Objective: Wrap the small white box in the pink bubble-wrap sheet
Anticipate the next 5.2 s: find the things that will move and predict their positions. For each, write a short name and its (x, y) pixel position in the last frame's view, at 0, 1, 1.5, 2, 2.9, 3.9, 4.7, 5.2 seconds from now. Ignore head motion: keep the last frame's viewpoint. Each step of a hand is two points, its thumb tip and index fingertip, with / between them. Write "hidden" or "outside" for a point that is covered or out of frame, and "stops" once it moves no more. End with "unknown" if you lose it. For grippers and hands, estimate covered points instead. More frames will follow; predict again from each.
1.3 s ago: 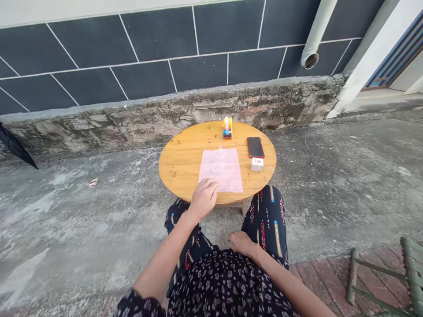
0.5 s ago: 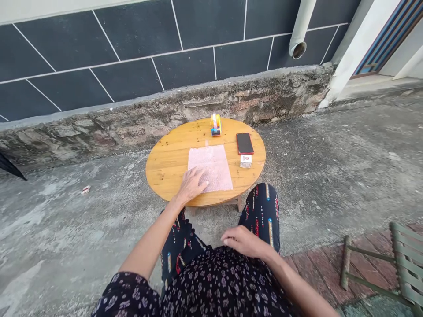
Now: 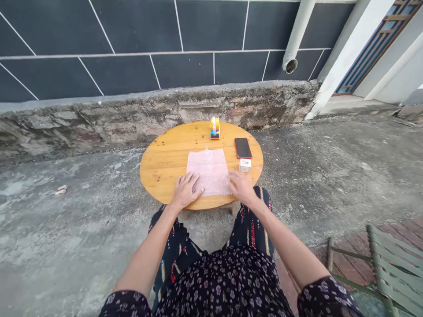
small white box: (245, 165) (208, 166) (204, 169) (204, 170) (205, 173) stops
left hand: (203, 188)/(199, 177) (192, 184)/(192, 179) (192, 184)/(192, 180) (192, 184)/(192, 180) (190, 184)/(191, 180) (199, 180)/(201, 180) (201, 173)/(199, 174) (201, 173)/(199, 174)
right hand: (229, 181)/(226, 176) (214, 170)/(207, 160) (211, 173)/(205, 163) (211, 173)/(204, 163) (214, 195)/(215, 197) (220, 180)/(219, 181) (222, 170)/(227, 175) (222, 169)/(229, 174)

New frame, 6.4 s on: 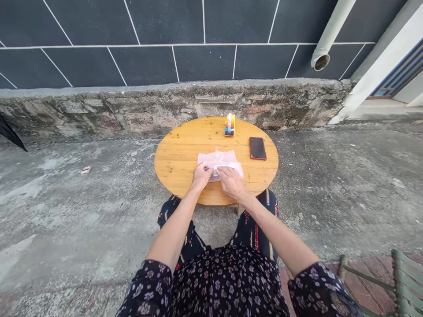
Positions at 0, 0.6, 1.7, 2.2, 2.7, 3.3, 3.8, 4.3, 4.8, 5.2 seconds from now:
left hand: (212, 169)/(211, 171) (197, 174)/(196, 172) (203, 170)/(202, 172) unknown
right hand: (221, 177)/(214, 171) (219, 176)/(213, 173) (219, 176)/(215, 173) (219, 176)/(215, 173) (219, 175)/(215, 173) (219, 175)/(214, 166) (220, 175)/(216, 164) (223, 176)/(215, 165) (241, 169)/(243, 173) (236, 171)/(237, 174)

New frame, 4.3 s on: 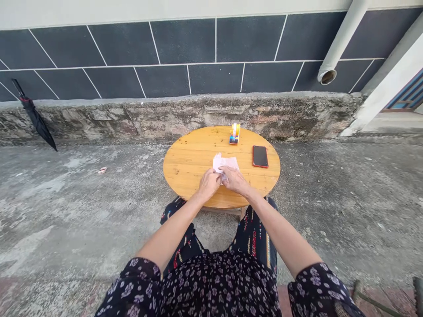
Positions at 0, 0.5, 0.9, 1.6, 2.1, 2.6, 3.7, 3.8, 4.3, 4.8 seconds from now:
left hand: (220, 178)/(223, 181) (221, 178)/(224, 180) (220, 178)/(224, 180) (219, 178)/(223, 180) (220, 177)/(225, 175) (220, 179)/(228, 175) (220, 178)/(228, 176) (222, 177)/(227, 177) (221, 177)/(230, 172) (221, 175)/(225, 173)
right hand: (225, 181)/(218, 169) (243, 175)/(244, 179) (237, 176)/(239, 179) (231, 178)/(238, 180) (234, 177)/(239, 179) (234, 177)/(239, 181) (236, 173)/(239, 177) (236, 173)/(239, 177) (233, 168)/(234, 171) (225, 171)/(221, 169)

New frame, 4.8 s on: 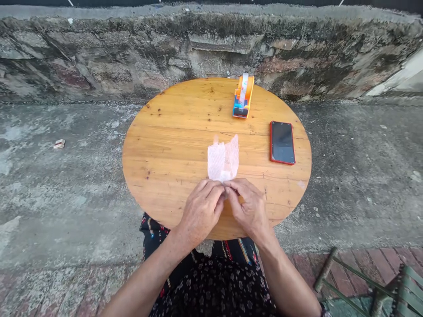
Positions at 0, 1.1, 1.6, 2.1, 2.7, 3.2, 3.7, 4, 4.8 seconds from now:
right hand: (229, 189)/(222, 186) (236, 182)/(227, 181) (225, 181)/(217, 179) (230, 195)/(222, 188) (227, 197)/(219, 191) (228, 196)/(222, 191) (231, 187)/(225, 186) (229, 184)/(224, 183) (227, 184)/(220, 178)

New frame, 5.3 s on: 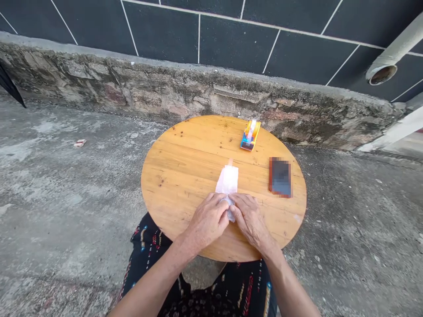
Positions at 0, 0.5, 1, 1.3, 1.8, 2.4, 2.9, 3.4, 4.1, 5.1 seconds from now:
small white box: hidden hidden hidden (228, 215) (228, 210) (230, 211) (228, 208) (226, 203) (225, 201) (224, 194)
pink bubble-wrap sheet: (227, 189) (228, 190) (229, 191) (227, 199) (226, 196) (226, 196) (226, 197) (226, 194) stops
left hand: (223, 210)/(229, 216) (222, 210)/(228, 216) (224, 210)/(228, 215) (228, 232)/(233, 219) (225, 216)/(234, 206) (224, 222)/(232, 213) (225, 217)/(233, 206) (223, 211)/(229, 201) (210, 185)/(214, 187) (216, 187)/(215, 190)
right hand: (232, 205)/(227, 199) (229, 222)/(227, 201) (233, 215)/(227, 202) (233, 218)/(227, 204) (230, 213)/(224, 198) (231, 222)/(223, 199) (230, 213)/(223, 202) (229, 205)/(225, 194) (228, 210)/(225, 194) (226, 200)/(226, 196)

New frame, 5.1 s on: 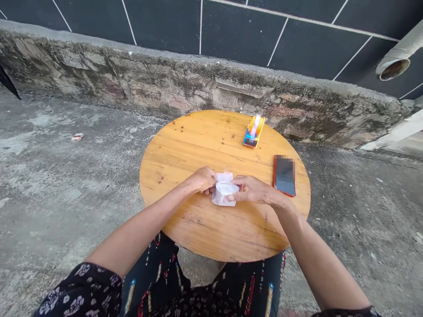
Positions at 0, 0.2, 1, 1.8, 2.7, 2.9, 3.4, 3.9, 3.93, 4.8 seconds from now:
pink bubble-wrap sheet: (225, 190) (225, 189) (226, 186) (229, 195) stops
left hand: (218, 185)/(217, 188) (216, 186)/(217, 189) (221, 185)/(222, 178) (225, 201)/(230, 195) stops
right hand: (228, 198)/(228, 195) (228, 196)/(226, 190) (226, 183)/(229, 186) (238, 184)/(237, 189) (235, 180)/(232, 173) (235, 183)/(232, 179) (233, 179)/(231, 183) (232, 184)/(229, 188) (232, 184)/(229, 188) (233, 190)/(227, 194)

